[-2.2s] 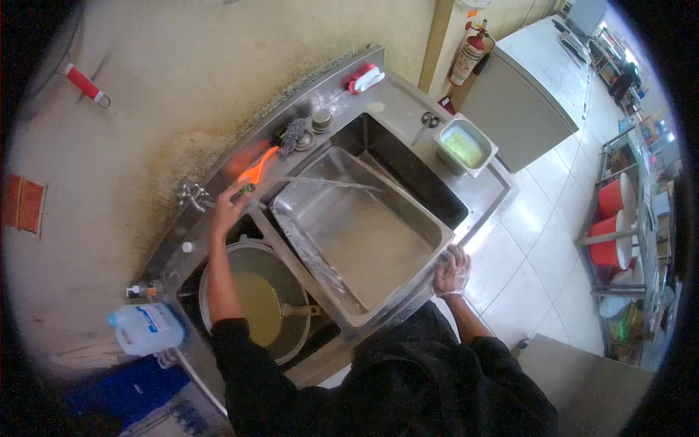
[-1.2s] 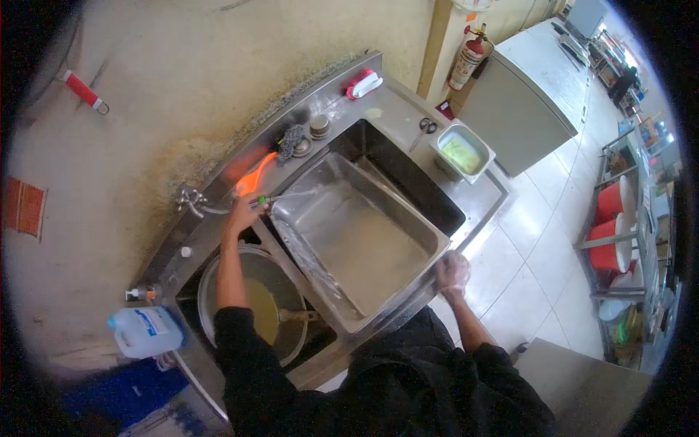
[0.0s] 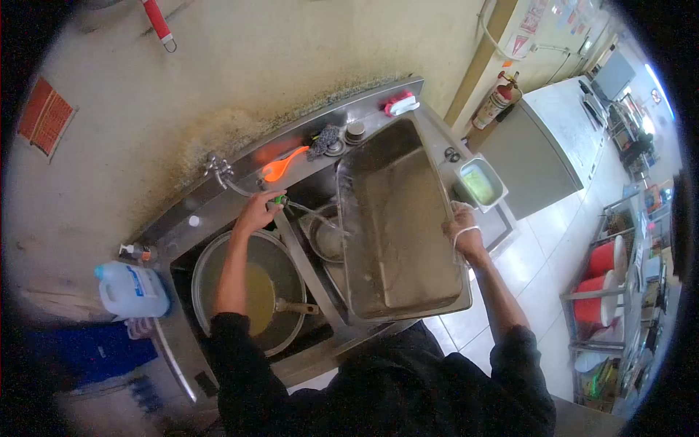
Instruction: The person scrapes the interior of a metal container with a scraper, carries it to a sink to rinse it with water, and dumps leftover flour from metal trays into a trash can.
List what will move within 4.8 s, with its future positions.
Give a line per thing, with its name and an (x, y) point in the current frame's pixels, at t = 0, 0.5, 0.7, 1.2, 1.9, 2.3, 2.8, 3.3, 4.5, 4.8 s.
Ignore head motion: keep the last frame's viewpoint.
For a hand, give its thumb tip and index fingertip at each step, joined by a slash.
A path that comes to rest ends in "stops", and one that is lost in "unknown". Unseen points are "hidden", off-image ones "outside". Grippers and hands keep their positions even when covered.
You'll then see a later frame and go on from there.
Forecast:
deep rectangular steel pan: (402, 224) (405, 188) (397, 181) (380, 161) (361, 174) (363, 183) (354, 175) (341, 159) (346, 74) (337, 83)
faucet hose with green nozzle: (258, 197) (264, 188) (261, 184) (263, 178) (258, 183) (262, 179) (260, 187) (261, 196) (251, 193) (254, 198)
left hand: (281, 207)/(284, 193) (289, 184)/(287, 171) (289, 174)/(286, 162) (289, 167)/(285, 156) (283, 172)/(279, 158) (285, 169)/(282, 157) (287, 181)/(285, 170) (293, 193)/(292, 183) (283, 194)/(282, 180) (288, 200)/(281, 187)
right hand: (445, 223)/(439, 213) (449, 203)/(449, 193) (442, 202)/(441, 194) (436, 205)/(438, 196) (409, 216)/(415, 211) (408, 230)/(411, 221) (403, 218)/(403, 212) (394, 209)/(396, 201) (394, 177)/(400, 171) (384, 173)/(386, 168)

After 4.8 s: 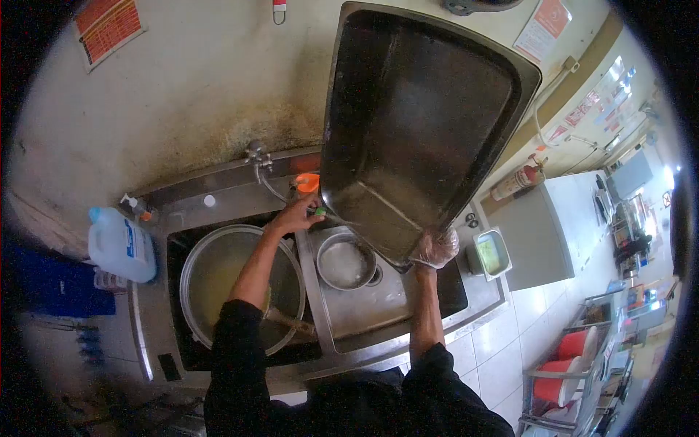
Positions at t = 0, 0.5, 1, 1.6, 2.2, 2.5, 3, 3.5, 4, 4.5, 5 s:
deep rectangular steel pan: (421, 131) (412, 173) (403, 224) (396, 245) (443, 223) (442, 239) (437, 264) (427, 249) (414, 233) (425, 218) (440, 222)
faucet hose with green nozzle: (292, 204) (292, 207) (298, 205) (302, 210) (302, 212) (302, 212) (302, 212) (295, 206) (299, 199) (297, 199) (300, 192)
left hand: (323, 218)/(319, 203) (320, 227)/(317, 212) (324, 220)/(320, 208) (331, 230)/(323, 218) (375, 199)/(359, 207) (409, 198)/(384, 200) (440, 231)/(427, 212) (311, 218)/(314, 209) (314, 212)/(320, 204) (310, 210)/(321, 199) (321, 191)/(323, 184)
right hand: (431, 226)/(434, 223) (433, 240)/(436, 241) (423, 269)/(429, 266) (425, 285)/(428, 286) (455, 294)/(464, 288) (491, 309)/(500, 306) (494, 308)/(503, 305) (474, 301)/(478, 301) (467, 284)/(477, 282) (488, 284)/(494, 286) (493, 286)/(499, 285)

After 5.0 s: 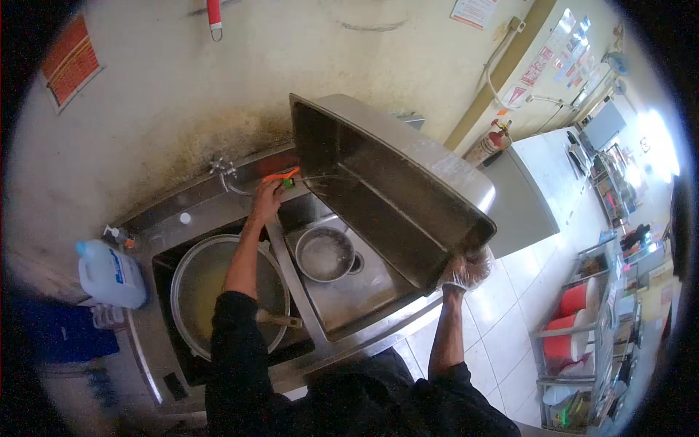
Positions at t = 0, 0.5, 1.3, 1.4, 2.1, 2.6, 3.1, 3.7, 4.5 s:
deep rectangular steel pan: (393, 191) (369, 204) (387, 240) (392, 245) (365, 241) (334, 226) (325, 225) (334, 224) (368, 228)
faucet hose with green nozzle: (262, 191) (251, 200) (255, 208) (253, 204) (244, 199) (241, 203) (248, 211) (237, 209) (252, 205)
left hand: (283, 187)/(284, 180) (269, 205)/(270, 197) (273, 217)/(275, 209) (273, 212)/(275, 203) (267, 200)/(268, 192) (268, 200)/(270, 193) (273, 213)/(275, 202) (265, 215)/(269, 202) (279, 204)/(279, 197)
right hand: (460, 244)/(466, 242) (439, 243)/(444, 230) (463, 263)/(471, 260) (462, 264)/(470, 264) (380, 205)/(369, 201) (326, 195)/(316, 195) (362, 207)/(357, 202) (343, 187)/(338, 183) (415, 211)/(416, 201)

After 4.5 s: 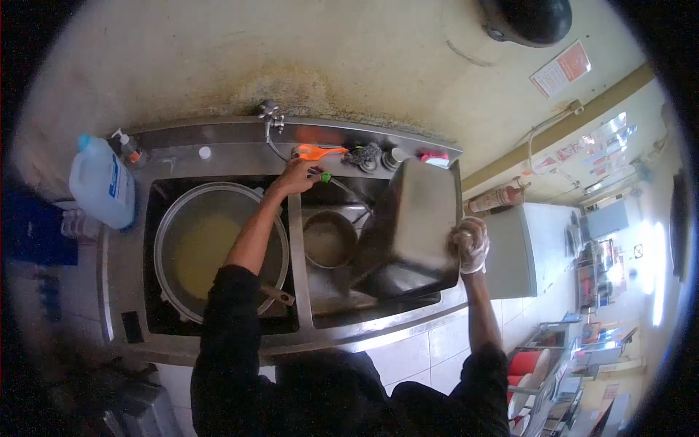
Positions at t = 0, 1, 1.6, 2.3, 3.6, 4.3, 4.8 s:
deep rectangular steel pan: (410, 233) (399, 219) (391, 212) (448, 256) (365, 261) (372, 267) (372, 267)
faucet hose with green nozzle: (300, 167) (294, 159) (292, 168) (299, 169) (310, 173) (331, 192) (370, 222)
left hand: (321, 177)/(323, 169) (321, 166)/(321, 160) (315, 175)/(318, 169) (317, 181)/(317, 176) (317, 190)/(321, 185) (333, 213)/(333, 203) (423, 372)/(430, 338)
right hand: (458, 233)/(462, 225) (473, 197)/(464, 179) (446, 182)/(439, 168) (532, 211)/(531, 207) (416, 303)/(413, 302) (442, 319)/(429, 325) (454, 327)/(451, 316)

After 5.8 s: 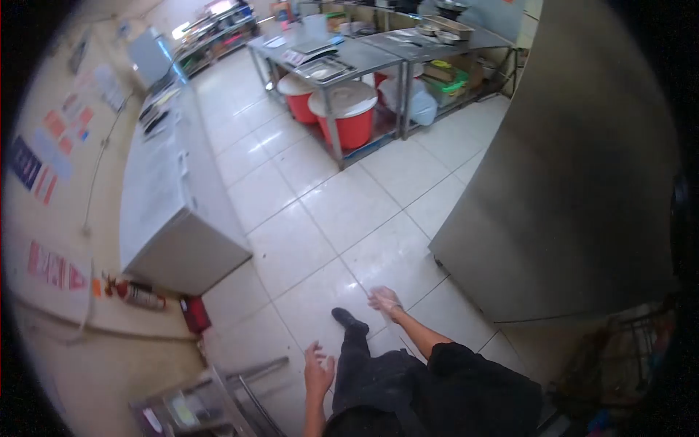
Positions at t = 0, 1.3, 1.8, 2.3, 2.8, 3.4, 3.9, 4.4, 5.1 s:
black-handled metal scraper: (406, 43) (406, 43) (406, 43) (406, 43) (411, 44) (434, 49) (443, 48) stops
left hand: (332, 358)/(316, 343) (354, 169)/(353, 175) (425, 63)/(424, 64) (424, 44)/(417, 45) (421, 44)/(412, 44) (442, 51)/(435, 48) (453, 44)/(447, 44) (468, 54)/(465, 58) (456, 88)/(456, 99)
right hand: (372, 290)/(371, 291) (453, 144)/(452, 148) (478, 149)/(479, 152) (491, 130)/(491, 131) (499, 86)/(499, 87) (491, 72)/(491, 74) (483, 71)/(484, 73) (475, 89)/(475, 90) (441, 89)/(440, 90)

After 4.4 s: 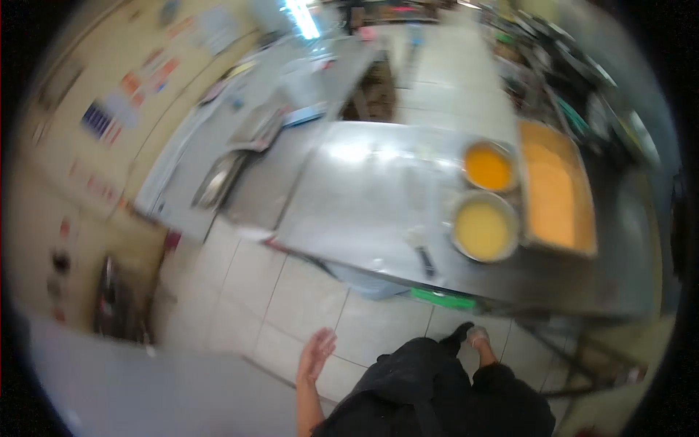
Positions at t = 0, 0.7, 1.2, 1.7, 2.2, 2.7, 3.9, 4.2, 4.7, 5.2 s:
small steel tray with flour: (220, 178) (220, 178) (220, 178) (212, 180) (214, 174) (193, 154) (233, 100) (248, 80) (279, 54) (299, 38)
large shallow steel tray: (224, 184) (224, 184) (224, 184) (224, 184) (220, 188) (189, 158) (232, 103) (251, 79) (279, 57) (300, 43)
left hand: (316, 336)/(324, 330) (239, 332)/(242, 334) (247, 343)/(253, 345) (200, 299)/(202, 302) (204, 209)/(208, 211) (177, 183)/(179, 183) (220, 116)/(222, 116) (238, 89)/(241, 90) (268, 65)/(269, 66) (288, 53)/(289, 53)
right hand: (467, 336)/(468, 334) (358, 296)/(361, 295) (212, 194)/(216, 199) (219, 182)/(220, 184) (219, 182)/(225, 182) (197, 161)/(199, 160) (238, 100)/(240, 100) (253, 80)/(255, 81) (282, 55)/(285, 55) (301, 41)/(305, 41)

